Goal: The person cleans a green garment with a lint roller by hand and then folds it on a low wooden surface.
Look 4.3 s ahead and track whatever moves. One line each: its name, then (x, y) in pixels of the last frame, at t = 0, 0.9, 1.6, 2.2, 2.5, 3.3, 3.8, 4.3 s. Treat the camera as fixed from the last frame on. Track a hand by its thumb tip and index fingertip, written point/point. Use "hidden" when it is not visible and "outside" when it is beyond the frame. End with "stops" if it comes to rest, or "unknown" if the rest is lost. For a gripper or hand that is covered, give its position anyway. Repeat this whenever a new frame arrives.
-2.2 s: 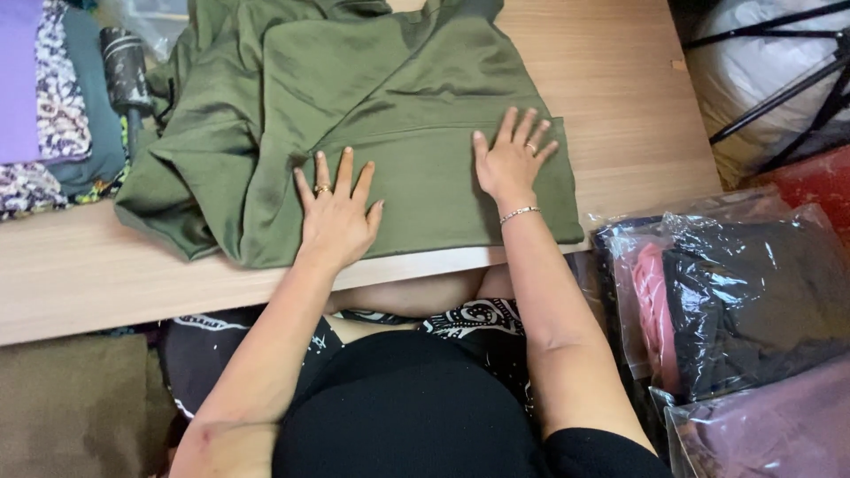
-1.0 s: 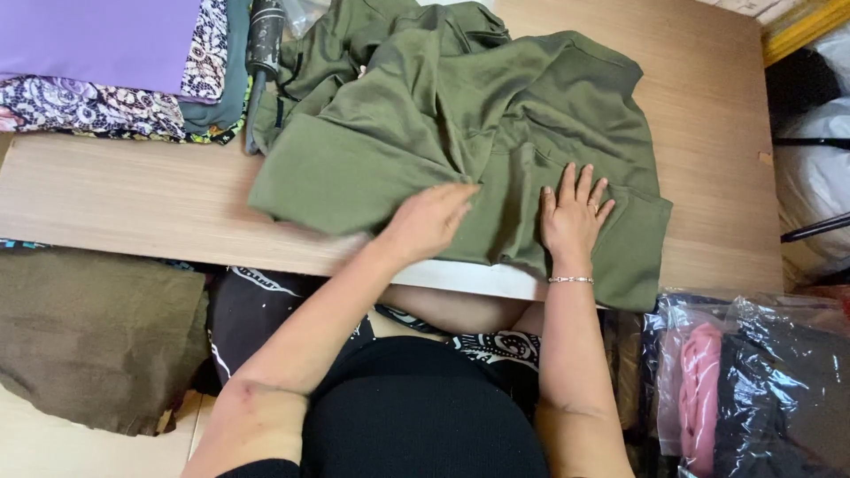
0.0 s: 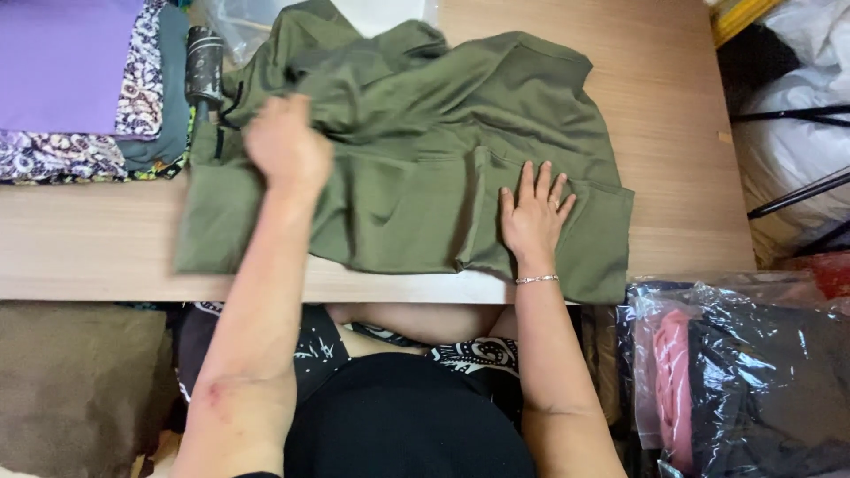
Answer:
olive green garment: (405, 153) (394, 158) (403, 160) (395, 167) (399, 139) (385, 177) (392, 175) (392, 170)
left hand: (304, 131)/(301, 111) (395, 208)/(380, 169) (388, 83)/(401, 55) (360, 91)/(342, 74) (315, 45)/(307, 33) (270, 209)/(266, 181) (398, 227)/(385, 187) (390, 244)/(381, 204)
right hand: (504, 191)/(528, 167) (500, 193)/(512, 167) (487, 66)/(488, 48) (508, 66)/(507, 58) (586, 81)/(592, 62) (545, 255)/(551, 224) (538, 200)/(551, 197) (576, 223)/(606, 229)

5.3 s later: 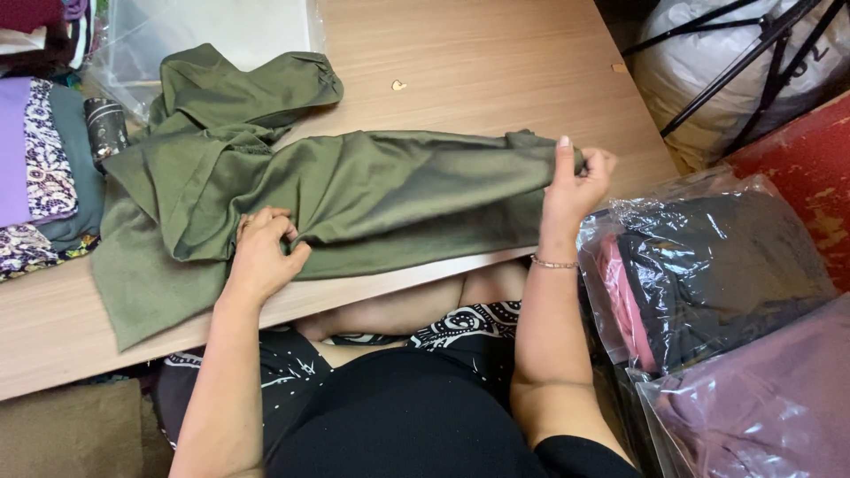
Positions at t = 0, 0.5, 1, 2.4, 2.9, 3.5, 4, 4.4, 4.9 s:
olive green garment: (319, 183) (316, 180) (324, 199) (297, 176) (293, 182) (321, 174) (328, 182) (309, 181) (307, 184)
left hand: (304, 247)/(292, 243) (290, 237)/(279, 232) (337, 139)/(338, 136) (386, 176)/(375, 149) (381, 195)/(364, 158) (351, 231)/(333, 205) (310, 226)/(306, 215) (311, 218)/(298, 213) (311, 218)/(298, 213)
right hand: (557, 143)/(562, 158) (541, 176)/(549, 173) (488, 140)/(511, 135) (420, 172)/(439, 141) (419, 196)/(434, 158) (428, 171)/(453, 140) (384, 218)/(407, 177) (341, 274)/(323, 227) (451, 209)/(478, 185)

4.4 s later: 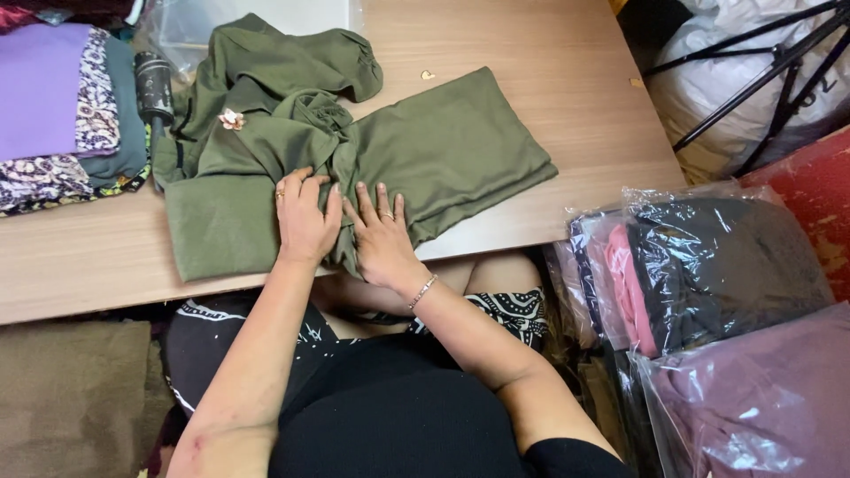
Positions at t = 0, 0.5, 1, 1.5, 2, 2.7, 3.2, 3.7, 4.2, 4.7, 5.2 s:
olive green garment: (339, 153) (336, 156) (331, 150) (342, 142) (351, 158) (377, 174) (383, 159) (407, 158) (402, 161) (374, 167) (376, 174)
left hand: (336, 188)/(325, 182) (336, 189)/(325, 183) (335, 189)/(324, 183) (341, 210)/(343, 188) (365, 219)/(354, 190) (348, 212)/(335, 188) (404, 209)/(400, 195) (341, 190)/(311, 156) (376, 202)/(355, 183) (262, 204)/(232, 177) (246, 207)/(231, 196)
right hand: (357, 246)/(345, 199) (468, 197)/(496, 176) (452, 166)/(472, 150) (615, 99)/(670, 79) (394, 195)/(416, 163) (451, 185)/(485, 161) (418, 215)/(430, 184) (501, 199)/(522, 177) (456, 193)/(472, 157) (369, 212)/(393, 171) (384, 228)/(396, 191)

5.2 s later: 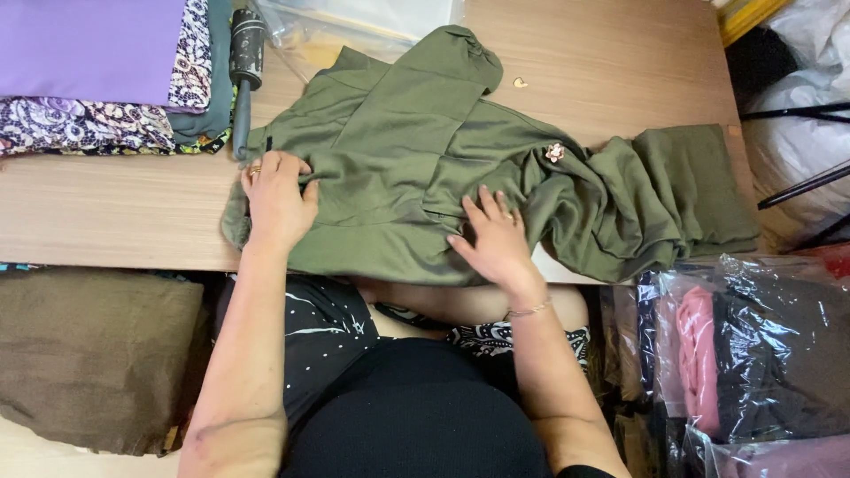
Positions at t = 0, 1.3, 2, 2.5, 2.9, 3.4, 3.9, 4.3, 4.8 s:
olive green garment: (452, 179) (454, 180) (472, 183) (467, 182) (464, 180) (467, 179) (463, 176) (467, 180) (453, 182)
left hand: (313, 188)/(301, 174) (308, 180)/(327, 162) (283, 181)/(284, 165) (281, 185)/(257, 167) (263, 160)/(239, 143) (327, 183)/(302, 154) (370, 211)/(352, 147) (340, 190)/(337, 137) (269, 191)/(280, 177)
right hand: (449, 237)/(467, 200) (472, 111)/(475, 110) (577, 201)/(588, 181) (556, 223)/(580, 196) (607, 201)/(616, 178) (570, 226)/(589, 203) (564, 161)/(567, 147) (659, 40)/(661, 19) (558, 222)/(559, 210)

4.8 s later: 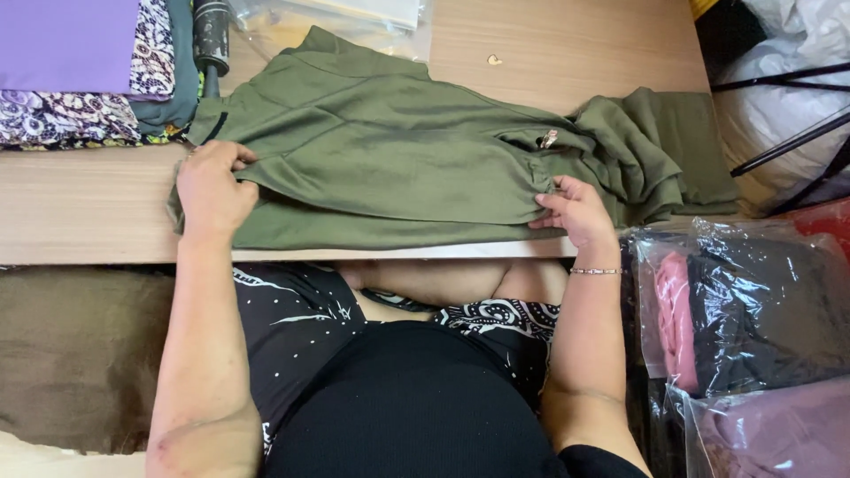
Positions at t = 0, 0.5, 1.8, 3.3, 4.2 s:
olive green garment: (432, 159) (435, 158) (434, 161) (404, 152) (446, 168)
left hand: (244, 178)/(255, 163) (235, 195)/(239, 172) (326, 124)/(303, 105) (311, 121)/(285, 99) (308, 115)/(279, 90)
right hand: (538, 195)/(538, 184) (548, 190)/(553, 180) (401, 63)/(411, 50) (371, 201)/(371, 199) (348, 124)/(324, 106)

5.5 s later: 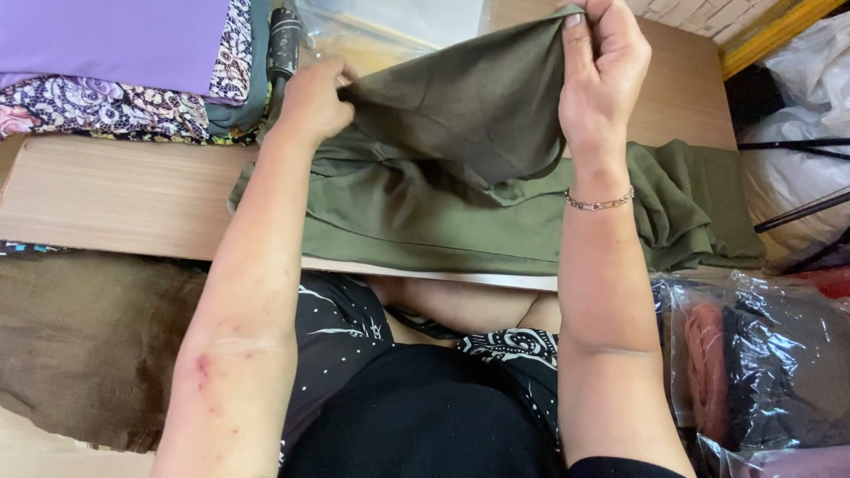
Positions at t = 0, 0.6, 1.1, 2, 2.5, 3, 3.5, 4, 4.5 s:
olive green garment: (478, 179) (451, 196) (479, 192) (452, 195) (449, 193) (453, 192) (469, 192) (471, 194) (462, 198)
left hand: (342, 108)/(349, 86) (302, 70)/(309, 72) (282, 76)/(296, 69) (322, 110)/(284, 90) (297, 75)/(296, 84) (321, 109)/(311, 71) (401, 144)/(370, 99) (389, 133)/(347, 103) (368, 130)/(327, 100)
right hand: (577, 11)/(568, 26) (475, 184)/(483, 186) (385, 272)/(384, 256) (460, 162)/(477, 136) (459, 167)/(479, 140) (463, 164)/(481, 140) (471, 132)/(480, 128) (478, 121)/(486, 127) (451, 112)/(457, 105)

